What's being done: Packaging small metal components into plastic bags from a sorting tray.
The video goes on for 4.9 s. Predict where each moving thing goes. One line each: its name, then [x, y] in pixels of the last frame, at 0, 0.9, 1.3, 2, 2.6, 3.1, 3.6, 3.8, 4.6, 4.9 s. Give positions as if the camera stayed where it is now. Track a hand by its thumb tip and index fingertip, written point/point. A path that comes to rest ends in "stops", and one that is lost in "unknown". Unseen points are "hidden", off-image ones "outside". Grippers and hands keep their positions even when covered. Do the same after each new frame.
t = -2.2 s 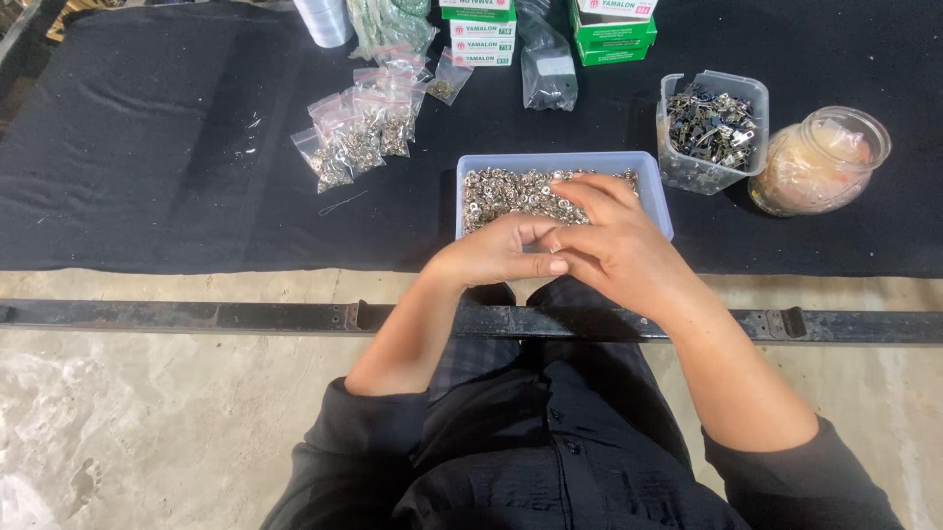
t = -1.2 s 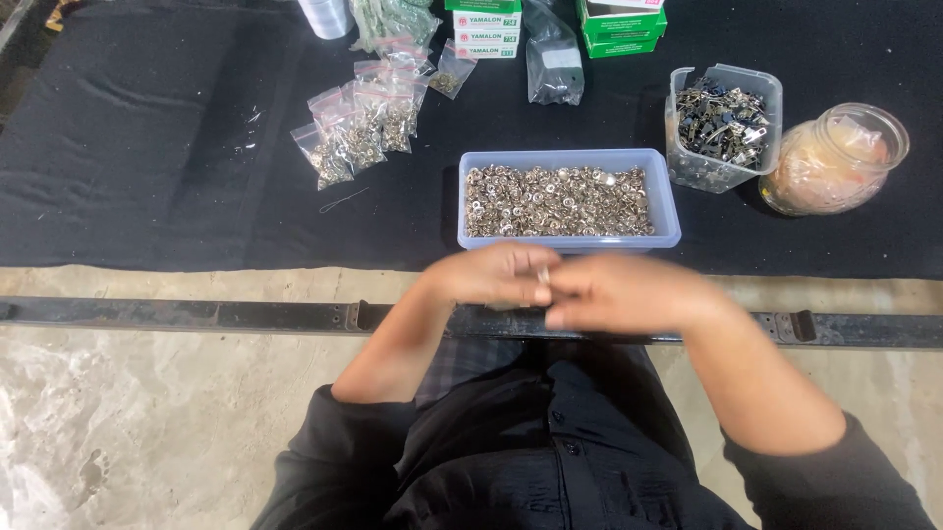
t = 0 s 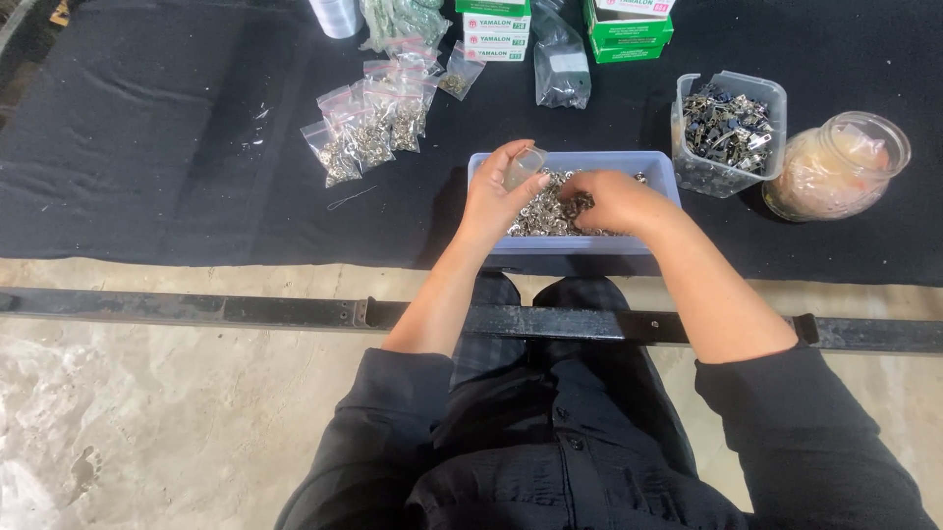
small clear zip bag: [523, 171] [542, 184] [542, 182] [538, 180] [515, 168] [526, 174] [536, 181] stops
bunch of small silver metal parts: [579, 203] [585, 173] [569, 170] [555, 161] hidden hidden hidden hidden hidden hidden
bunch of small silver metal parts: hidden hidden hidden hidden hidden [587, 192] [578, 168] [566, 160] [564, 157] [550, 157]
left hand: [550, 179]/[532, 143] [561, 202]/[548, 166] [564, 203]/[546, 166] [560, 198]/[543, 165] [543, 172]/[524, 146] [548, 188]/[533, 152] [554, 201]/[545, 162] stops
right hand: [578, 224]/[567, 195] [592, 171]/[582, 155] [569, 177]/[559, 161] [559, 169]/[541, 152] [563, 230]/[553, 190] [585, 201]/[582, 186] [581, 163]/[577, 150] [570, 158]/[566, 144] [561, 159]/[556, 142] [553, 150]/[543, 138]

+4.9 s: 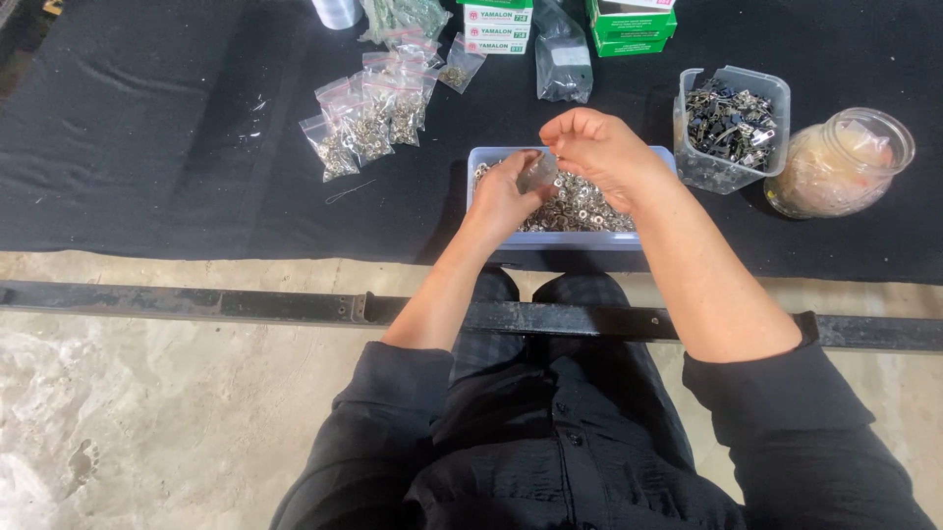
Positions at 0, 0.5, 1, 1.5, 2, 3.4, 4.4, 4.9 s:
small clear zip bag: [536, 175] [535, 174] [508, 154] [504, 139] [532, 166] [542, 171] [522, 162] [524, 162]
bunch of small silver metal parts: hidden hidden hidden [524, 206] [582, 199] [562, 150] hidden hidden
left hand: [557, 193]/[541, 158] [552, 188]/[542, 160] [515, 134]/[512, 116] [519, 129]/[513, 110] [553, 183]/[541, 147] [560, 192]/[550, 157] [545, 171]/[531, 142] [548, 171]/[534, 143]
right hand: [553, 145]/[544, 133] [576, 100]/[525, 110] [541, 209]/[527, 185] [533, 210]/[525, 207] [583, 212]/[574, 198] [566, 162]/[554, 137] [584, 223]/[569, 202] [591, 196]/[587, 178]

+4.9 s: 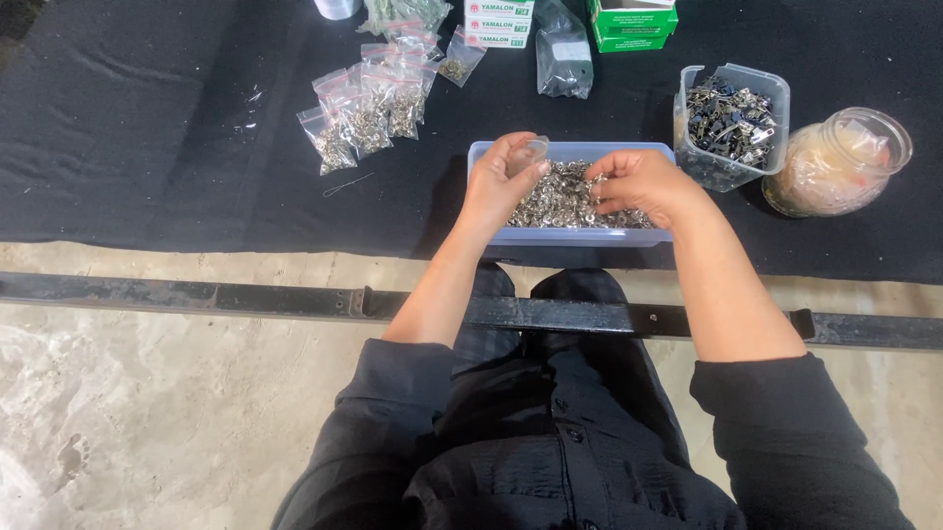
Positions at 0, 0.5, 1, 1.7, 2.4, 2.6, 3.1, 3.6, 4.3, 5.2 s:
bunch of small silver metal parts: [597, 188] [599, 180] [590, 151] [559, 146] hidden hidden hidden hidden hidden hidden
bunch of small silver metal parts: hidden hidden hidden hidden hidden hidden [584, 201] [590, 188] [577, 142] [544, 143]
left hand: [549, 167]/[535, 138] [557, 184]/[544, 145] [559, 186]/[549, 147] [558, 179]/[545, 145] [559, 177]/[545, 142] [555, 176]/[544, 142] [551, 178]/[538, 142] [554, 179]/[540, 142] stops
right hand: [592, 193]/[587, 174] [603, 170]/[600, 160] [589, 145]/[582, 132] [559, 145]/[548, 131] [566, 149]/[526, 133] [552, 131]/[535, 123] [580, 217]/[570, 205] [590, 177]/[589, 171] [586, 138]/[574, 122] [553, 141]/[533, 132]

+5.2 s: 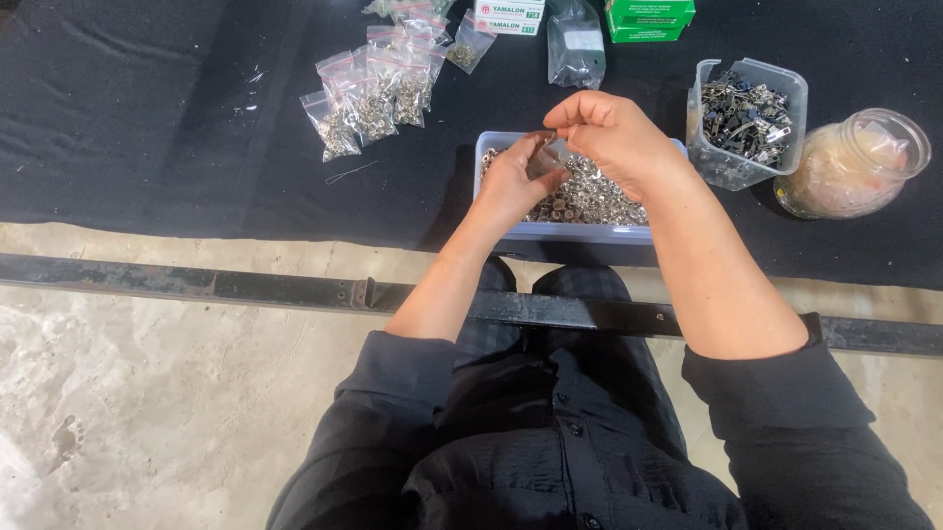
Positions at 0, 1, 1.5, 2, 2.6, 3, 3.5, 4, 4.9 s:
small clear zip bag: [545, 160] [549, 160] [550, 162] [551, 160] [561, 147] [567, 155] [571, 173] [478, 119] [409, 99]
left hand: [569, 175]/[558, 137] [569, 176]/[563, 146] [562, 177]/[562, 147] [567, 181]/[555, 133] [560, 176]/[566, 154] [563, 188]/[569, 148] [566, 163]/[574, 152] [458, 95]/[473, 96] [388, 97]/[398, 86]
right hand: [566, 134]/[546, 124] [548, 134]/[557, 133] [563, 125]/[563, 131] [581, 160]/[572, 161] [573, 141]/[579, 91] [596, 137]/[594, 137] [584, 159]/[579, 164] [643, 181]/[648, 162] [643, 216]/[640, 204]

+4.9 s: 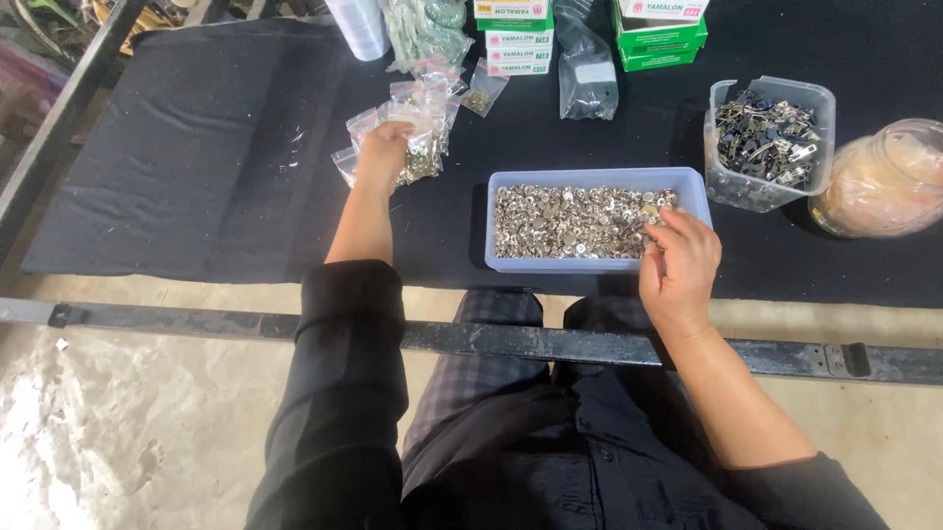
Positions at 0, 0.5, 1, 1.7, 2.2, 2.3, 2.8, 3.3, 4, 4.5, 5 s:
small clear zip bag: hidden hidden hidden [927, 139] outside outside [575, 297] [598, 282] [585, 293] [579, 319] [586, 329]
left hand: [405, 142]/[414, 130] [358, 197]/[325, 190] [360, 183]/[338, 175] [473, 248]/[436, 210] [505, 261]/[479, 207] [552, 276]/[553, 231] [560, 261]/[583, 269] [590, 290]/[586, 284] [580, 294]/[574, 292] [577, 322]/[575, 317] [581, 327]/[593, 313]
right hand: [652, 240]/[647, 228] [647, 237]/[642, 226] [644, 236]/[638, 228] [931, 142]/outside outside outside [597, 350]/[595, 330] [609, 294]/[617, 265] [599, 296]/[599, 297] [592, 326]/[590, 322] [588, 341]/[581, 338]

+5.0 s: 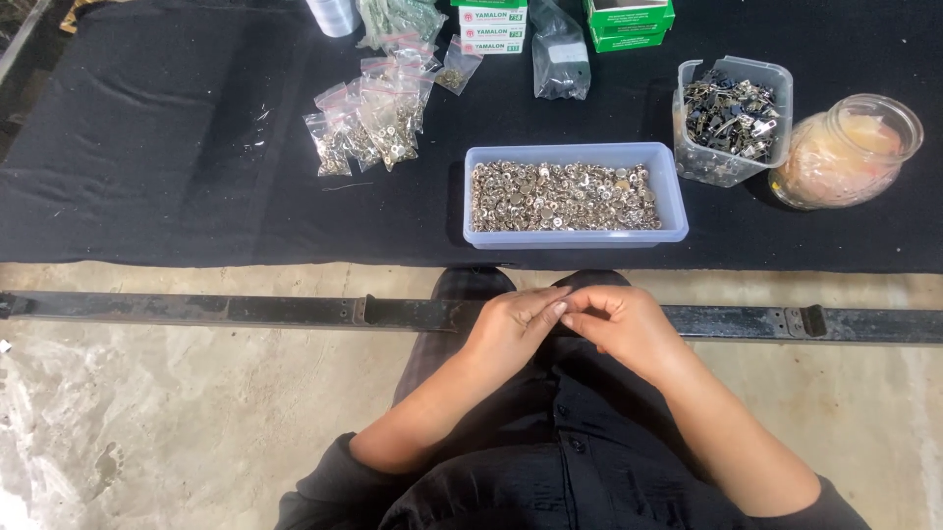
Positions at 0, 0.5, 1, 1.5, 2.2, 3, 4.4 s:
small clear zip bag: [566, 306] [554, 327] [541, 350] [483, 155] [528, 173] [539, 179] [531, 176]
bunch of small silver metal parts: hidden hidden hidden hidden [592, 180] [578, 163] [556, 161]
left hand: [562, 303]/[573, 290] [558, 344]/[579, 322] [551, 390]/[570, 368] [491, 146]/[485, 127] [554, 197]/[538, 147] [555, 202]/[542, 160] [551, 196]/[535, 159]
right hand: [568, 319]/[561, 315] [561, 372]/[577, 374] [549, 390]/[553, 393] [555, 206]/[540, 188] [588, 197]/[580, 189] [576, 174]/[567, 147] [576, 165]/[551, 146]

